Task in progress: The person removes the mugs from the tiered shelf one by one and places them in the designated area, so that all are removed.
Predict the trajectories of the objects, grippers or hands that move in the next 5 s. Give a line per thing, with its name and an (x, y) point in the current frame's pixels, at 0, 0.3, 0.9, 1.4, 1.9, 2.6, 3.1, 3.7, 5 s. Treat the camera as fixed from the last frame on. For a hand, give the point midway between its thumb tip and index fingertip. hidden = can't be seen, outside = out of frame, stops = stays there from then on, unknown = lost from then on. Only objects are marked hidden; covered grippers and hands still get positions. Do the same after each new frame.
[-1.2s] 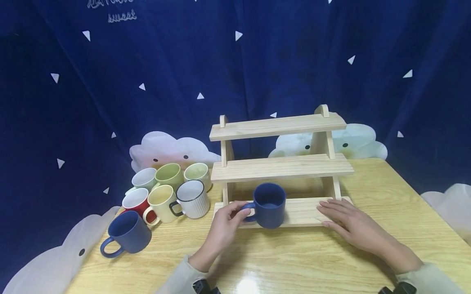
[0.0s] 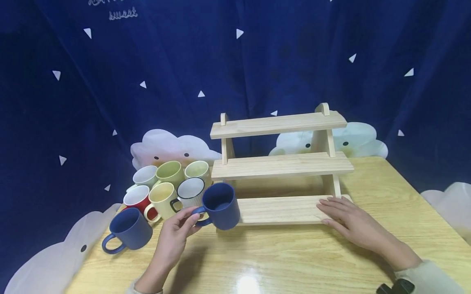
dark blue mug: (221, 206) (204, 210) (175, 221) (158, 230) (159, 230) (161, 225) (161, 223) (162, 223) (164, 226)
left hand: (202, 211) (185, 217) (156, 231) (142, 241) (144, 240) (146, 234) (145, 232) (143, 232) (167, 208)

